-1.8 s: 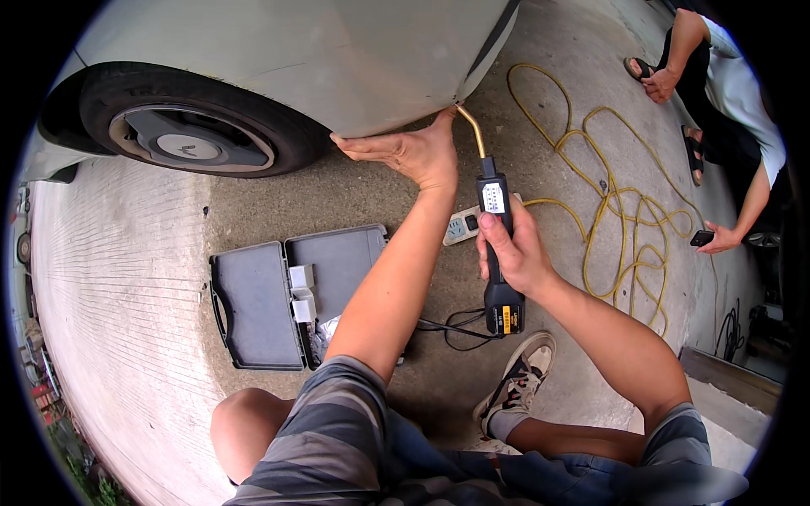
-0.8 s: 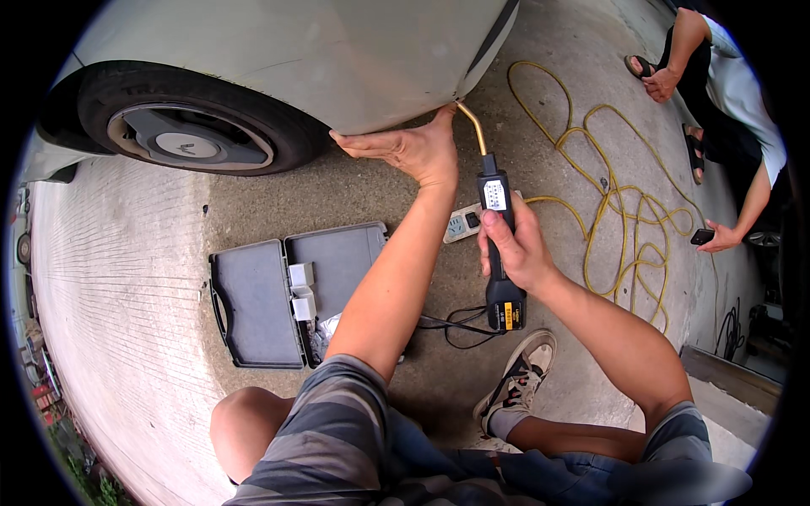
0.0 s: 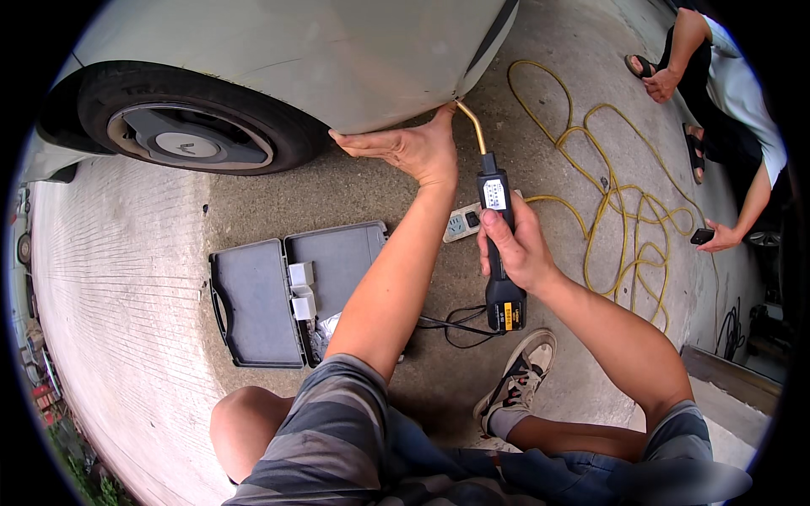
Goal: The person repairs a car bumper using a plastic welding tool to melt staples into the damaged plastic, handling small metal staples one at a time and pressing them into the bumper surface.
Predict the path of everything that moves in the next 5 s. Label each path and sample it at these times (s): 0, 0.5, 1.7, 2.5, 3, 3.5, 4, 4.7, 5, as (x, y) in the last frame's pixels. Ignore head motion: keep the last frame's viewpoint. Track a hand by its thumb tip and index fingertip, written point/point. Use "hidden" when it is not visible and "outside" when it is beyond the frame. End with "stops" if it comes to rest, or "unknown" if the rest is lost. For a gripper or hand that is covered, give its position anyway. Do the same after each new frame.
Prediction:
black plastic welding gun with brass prongs: (500, 238) (500, 238) (500, 237) (501, 237) (501, 236) (503, 237) (507, 249) (584, 303) (574, 298)
left hand: (451, 100)/(329, 141) (449, 100)/(331, 141) (449, 99)/(330, 140) (450, 99)/(332, 143) (450, 99)/(333, 143) (449, 100)/(332, 142) (448, 101)/(329, 140) (441, 97)/(318, 140) (439, 95)/(313, 139)
right hand: (484, 211)/(484, 218) (484, 211)/(483, 219) (481, 211)/(484, 218) (481, 212)/(484, 217) (484, 212)/(487, 219) (489, 212)/(489, 219) (495, 230)/(496, 229) (568, 310)/(581, 295) (558, 305)/(570, 286)

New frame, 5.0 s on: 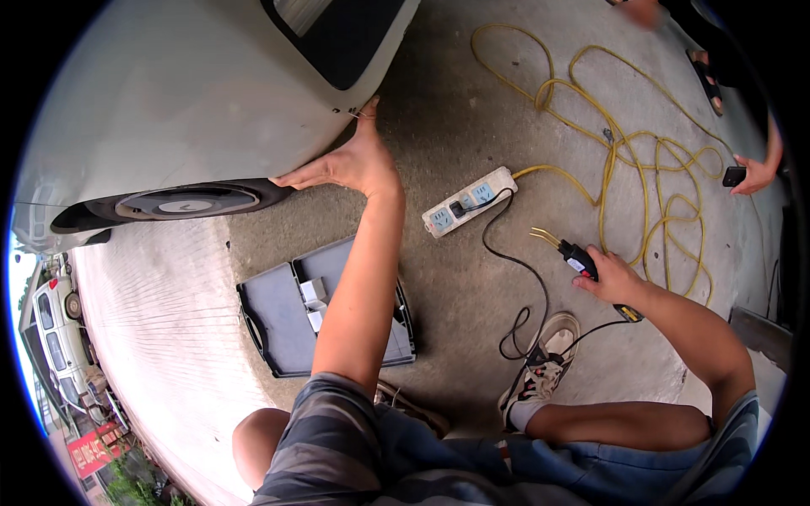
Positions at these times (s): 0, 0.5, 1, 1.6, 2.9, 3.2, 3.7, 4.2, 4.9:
black plastic welding gun with brass prongs: (595, 273) (590, 264) (590, 265) (591, 264) (599, 265) (590, 259) (559, 280) (563, 280) (560, 296)
small wavy metal staple: hidden hidden hidden hidden hidden hidden (381, 224) (391, 247) (408, 275)
left hand: (375, 98)/(269, 181) (371, 114)/(271, 175) (362, 135)/(272, 177) (347, 139)/(269, 161) (351, 337)/(350, 338) (358, 309)/(359, 306) (356, 219)/(380, 214) (386, 254)/(380, 218) (395, 285)/(403, 268)
right hand: (577, 284)/(590, 261) (587, 281)/(594, 254) (589, 281)/(593, 254) (590, 283)/(591, 252) (602, 275)/(599, 255) (572, 266)/(578, 231) (529, 307)/(532, 283) (532, 314)/(539, 282) (532, 332)/(537, 296)

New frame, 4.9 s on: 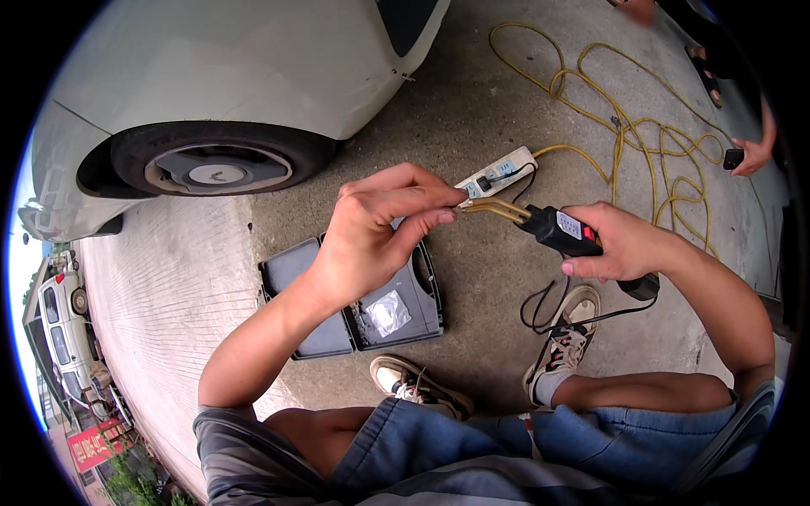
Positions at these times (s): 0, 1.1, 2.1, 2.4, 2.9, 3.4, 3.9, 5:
black plastic welding gun with brass prongs: (589, 240) (586, 272) (559, 205) (595, 241) (591, 258) (585, 252) (576, 230) (508, 205)
small wavy metal staple: (461, 206) (458, 262) (494, 115) (541, 161) (533, 187) (553, 165) (531, 138) (428, 102)
left hand: (448, 216)/(456, 200) (453, 272)/(458, 260) (379, 113)/(279, 118) (371, 109)/(286, 111) (370, 109)/(287, 115) (373, 105)/(295, 117) (372, 105)/(304, 114) (396, 92)/(295, 123)
right hand: (567, 274)/(567, 244) (569, 305)/(562, 278) (530, 206)/(541, 211) (581, 252)/(576, 231) (576, 271)/(570, 252) (568, 259)/(568, 247) (554, 231)/(550, 224) (493, 166)/(485, 192)

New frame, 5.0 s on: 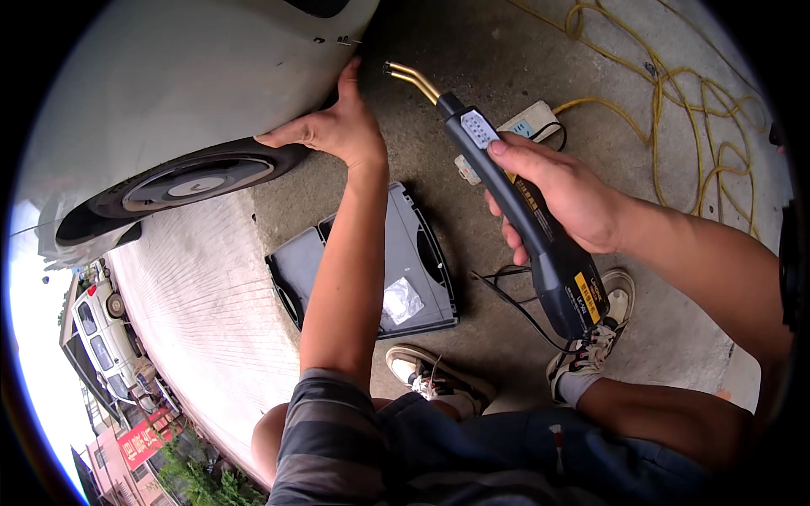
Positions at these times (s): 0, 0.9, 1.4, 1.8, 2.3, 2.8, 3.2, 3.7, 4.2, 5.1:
black plastic welding gun with brass prongs: (516, 196) (482, 190) (480, 187) (468, 193) (465, 192) (445, 191) (445, 192) (447, 189) stops
small wavy metal staple: (386, 67) (349, 46) (350, 47) (352, 46) (360, 46) stops
right hand: (490, 144)/(485, 177) (456, 148)/(453, 160) (454, 148)/(455, 162) (448, 150)/(447, 165) (451, 153)/(446, 165) (438, 159)/(432, 166) (438, 158)/(429, 164) (437, 159)/(430, 162) (437, 156)/(430, 156) (434, 155)/(429, 154)

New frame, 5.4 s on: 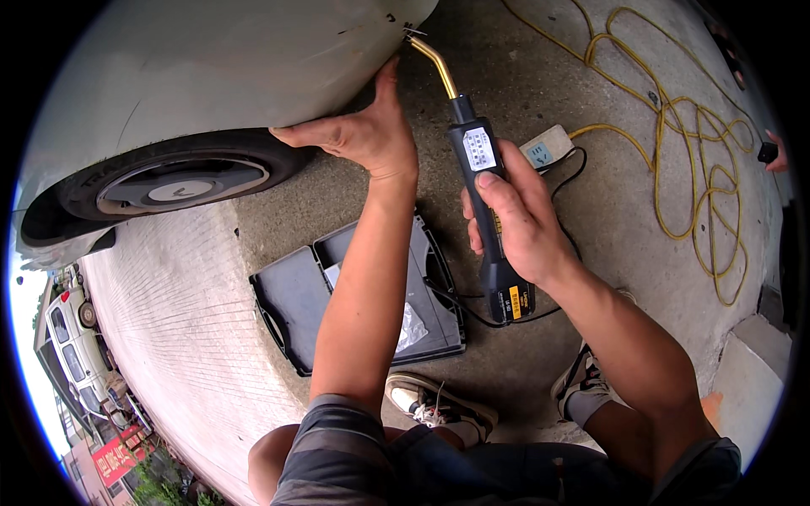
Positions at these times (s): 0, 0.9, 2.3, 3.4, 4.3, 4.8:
right hand: (478, 173)/(468, 172) (459, 207)/(469, 163) (461, 206)/(470, 166) (460, 215)/(469, 173) (460, 215)/(469, 171) (461, 207)/(472, 173)

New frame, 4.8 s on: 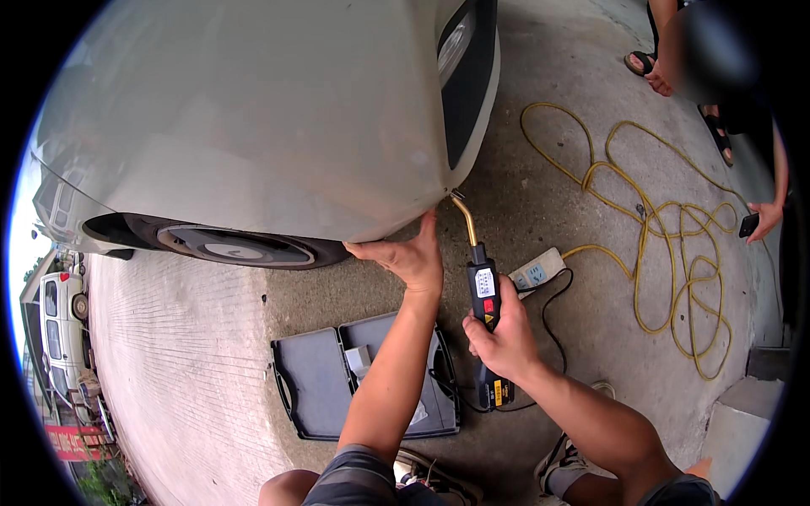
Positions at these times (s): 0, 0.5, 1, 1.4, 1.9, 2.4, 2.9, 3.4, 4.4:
black plastic welding gun with brass prongs: (489, 319) (488, 318) (488, 318) (487, 318) (489, 316) (492, 330) (515, 323) (555, 340) (565, 338)
left hand: (429, 204)/(337, 228) (429, 204)/(335, 231) (430, 204)/(334, 231) (431, 204)/(336, 233) (429, 204)/(336, 228) (428, 201)/(336, 224) (432, 197)/(334, 223) (438, 193)/(333, 215) (439, 202)/(344, 210)
right hand: (470, 315)/(480, 291) (470, 316)/(481, 293) (470, 316)/(481, 295) (470, 316)/(479, 292) (470, 314)/(482, 290) (473, 330)/(482, 303) (498, 321)/(508, 298) (557, 351)/(554, 327) (389, 416)/(389, 412)

